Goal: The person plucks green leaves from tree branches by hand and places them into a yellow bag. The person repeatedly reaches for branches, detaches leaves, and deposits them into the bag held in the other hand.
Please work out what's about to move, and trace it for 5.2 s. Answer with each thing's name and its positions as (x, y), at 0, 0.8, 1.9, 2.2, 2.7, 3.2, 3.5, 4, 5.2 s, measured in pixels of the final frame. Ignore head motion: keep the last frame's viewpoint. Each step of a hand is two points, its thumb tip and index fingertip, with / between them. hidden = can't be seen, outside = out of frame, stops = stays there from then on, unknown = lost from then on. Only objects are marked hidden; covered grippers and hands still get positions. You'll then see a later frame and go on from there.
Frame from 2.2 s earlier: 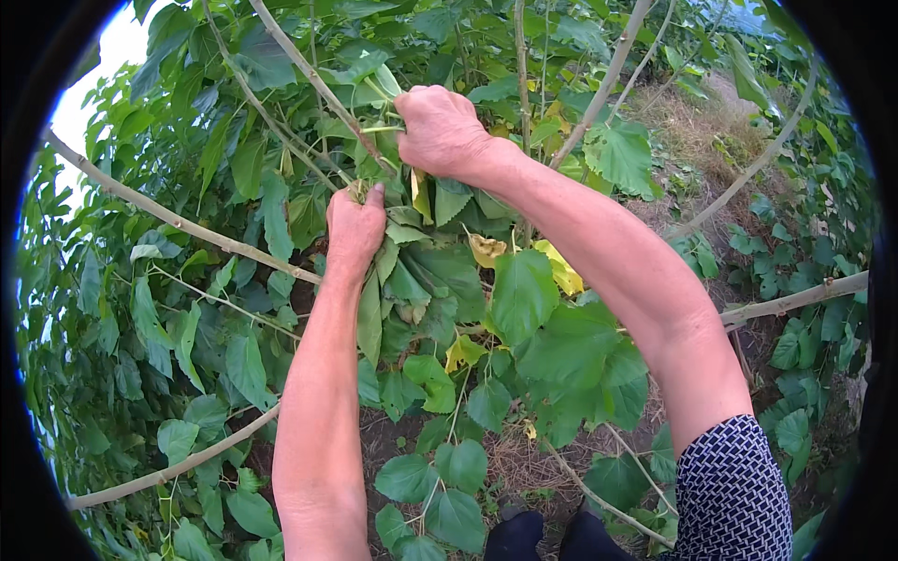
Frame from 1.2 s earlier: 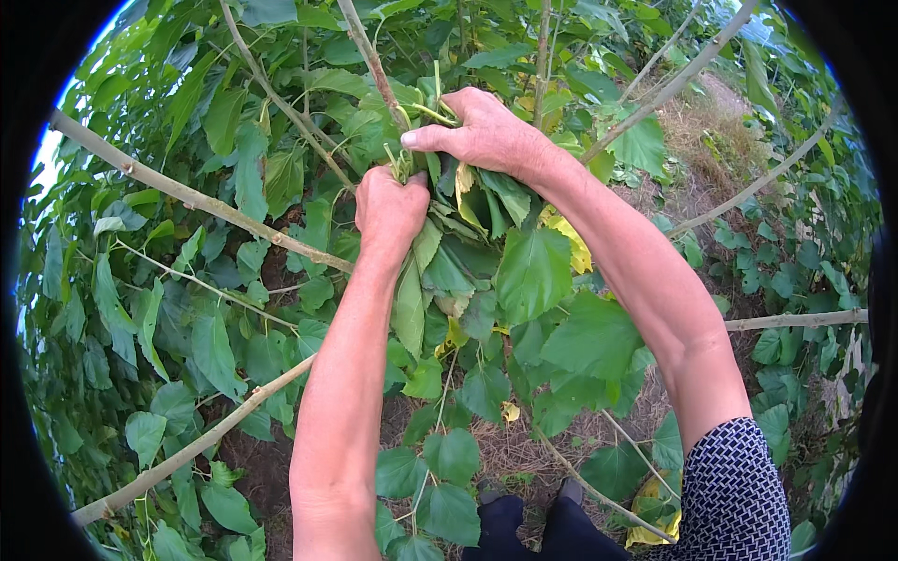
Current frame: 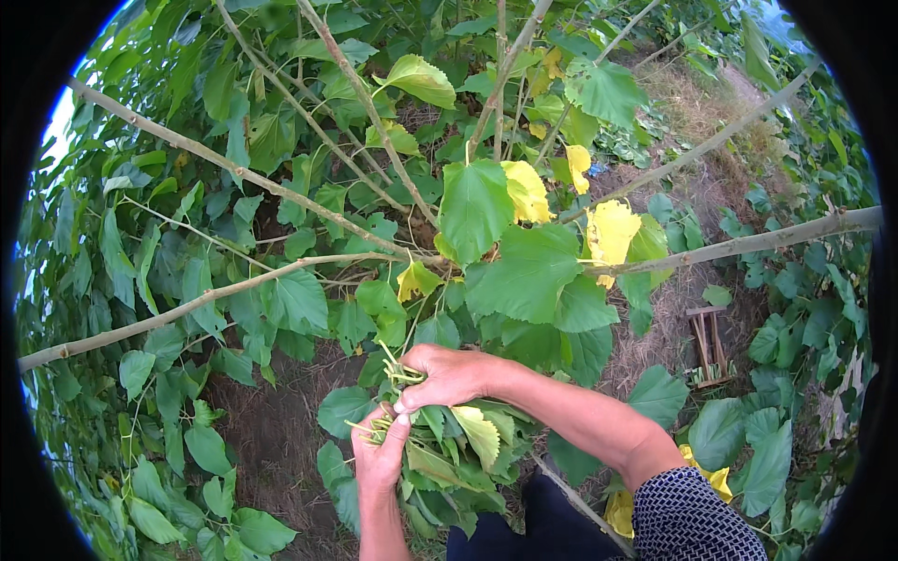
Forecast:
large bunch of green leaves: (452, 452) (414, 543) outside outside outside (659, 547) (656, 528) (656, 528) hidden
yellow bag: (659, 491) (659, 491) (659, 491) (659, 491) (658, 520) (655, 545) (653, 558) outside outside
left hand: (408, 413)/(405, 420) (342, 538)/(318, 507) (572, 545)/(569, 538) (593, 543)/(591, 534) (626, 528)/(623, 521) (629, 529)/(626, 524) (631, 539)/(625, 533) outside outside
right hand: (403, 406)/(409, 391) (312, 540)/(314, 500) outside/(572, 526) outside/(605, 538) (661, 553)/(671, 538) (682, 535)/(689, 525) (661, 542)/(667, 534) outside (560, 560)/(563, 557)

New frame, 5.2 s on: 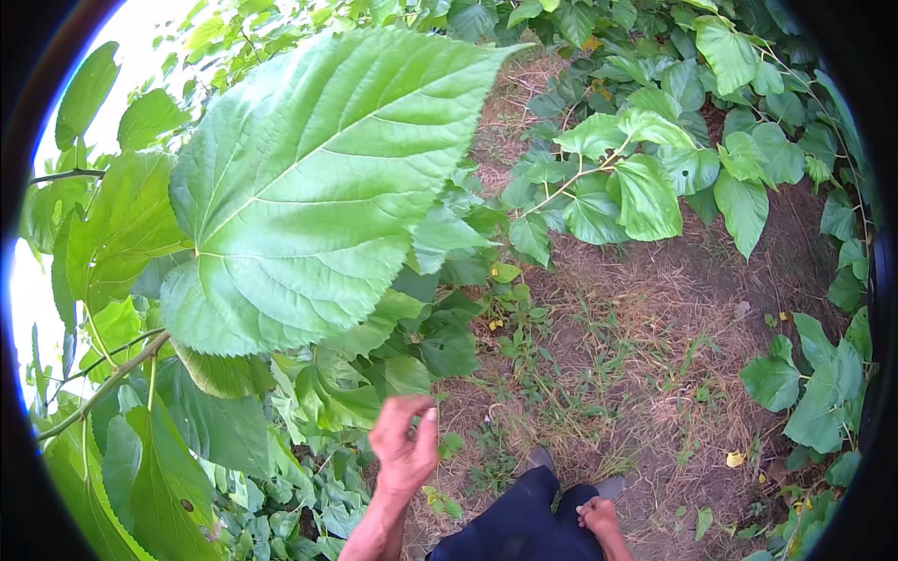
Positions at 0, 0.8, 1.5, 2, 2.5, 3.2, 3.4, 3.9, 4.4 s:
slender pale leafy branch: (133, 365) (310, 118) (487, 133) (586, 196) (644, 231) (640, 297) (634, 306) (653, 342) (635, 374)
left hand: (429, 408)/(429, 403) (404, 4)/(388, 22) (582, 45)/(543, 59) (667, 191)/(646, 189) (692, 233)/(683, 229) (640, 292)/(658, 277) (618, 313)/(622, 300) (636, 354)/(662, 314) (603, 351)/(615, 341)
right hand: (579, 508)/(581, 511) (535, 417)/(541, 414) (604, 420)/(614, 408) (717, 308)/(747, 273) (756, 347)/(782, 327) (706, 360)/(713, 339) (714, 369)/(718, 357) (715, 399)/(716, 391) (693, 422)/(695, 411)

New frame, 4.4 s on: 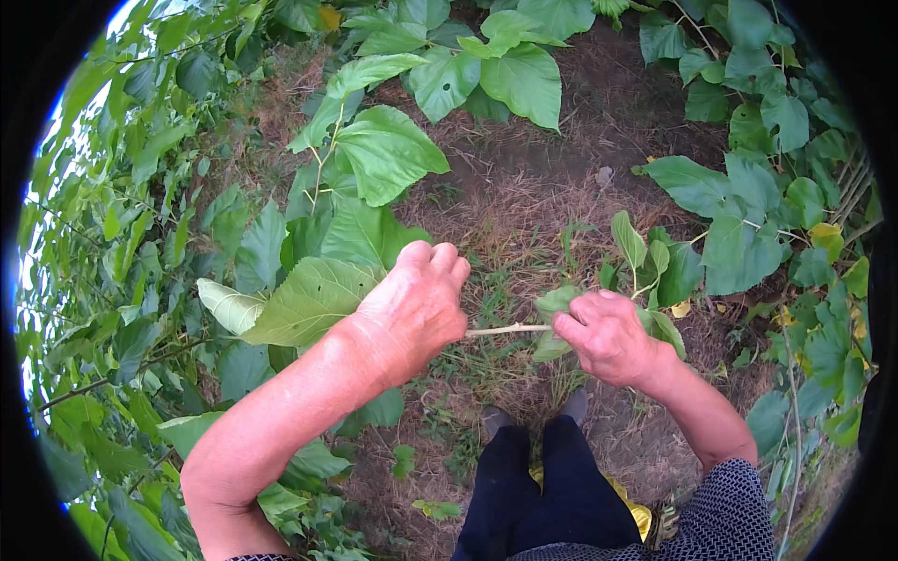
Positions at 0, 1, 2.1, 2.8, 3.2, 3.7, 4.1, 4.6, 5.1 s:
slender pale leafy branch: (470, 332) (441, 340) (441, 341) (421, 356) (423, 355) (421, 357) (420, 356) (423, 371) (431, 388)
small bunch of green leaves: (316, 302) (338, 382) (406, 353) (293, 369) (329, 371) (329, 389) (334, 384) (312, 383) (346, 376)
left hand: (416, 333)/(423, 315) (380, 362)/(322, 315) (391, 326)/(381, 292) (314, 339)/(304, 333) (336, 354)/(289, 317) (306, 360)/(305, 370) (323, 351)/(320, 360) (284, 351)/(282, 351) (369, 350)/(357, 330)
right hand: (577, 338)/(568, 328) (585, 341)/(592, 340) (569, 371)/(577, 362) (573, 380)/(581, 373) (579, 386)/(588, 381) (583, 389)/(593, 385) (582, 396)/(593, 395) (586, 403)/(596, 402) (578, 428)/(584, 423)

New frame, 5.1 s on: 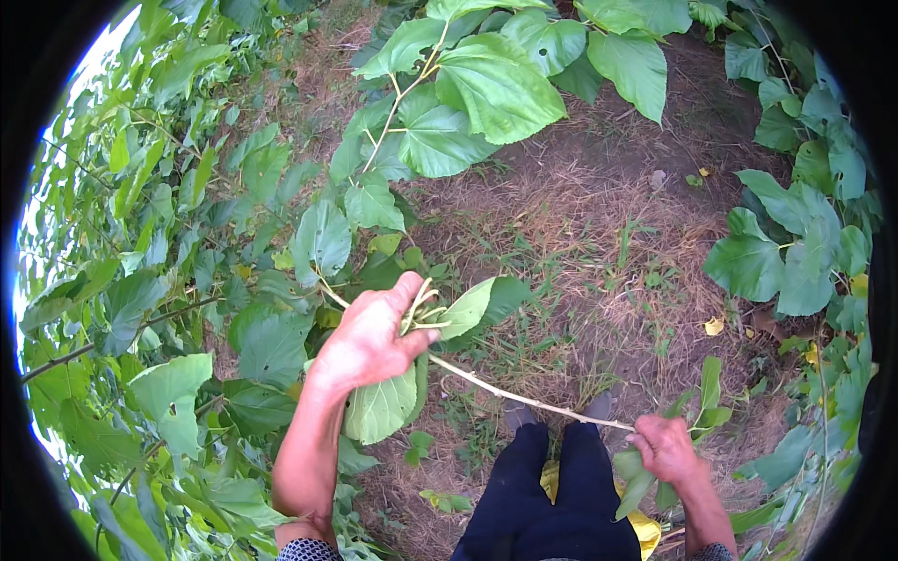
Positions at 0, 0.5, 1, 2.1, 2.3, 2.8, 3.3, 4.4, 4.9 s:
slender pale leafy branch: (480, 381) (479, 388) (477, 334) hidden hidden hidden hidden hidden hidden
small bunch of green leaves: (400, 365) (359, 322) (319, 389) (458, 519) (457, 557) outside (607, 534) hidden hidden
left hand: (432, 336)/(420, 308) (349, 286)/(352, 273) (315, 358)/(313, 350) (455, 510)/(449, 505) (444, 553)/(439, 548) outside (612, 542)/(609, 551) outside outside
right hand: (633, 440)/(641, 436) (623, 457)/(632, 453) (652, 414)/(653, 400) (613, 420)/(611, 408) (616, 424)/(613, 416) (601, 411)/(596, 407) (616, 390)/(614, 387) outside outside/(147, 557)

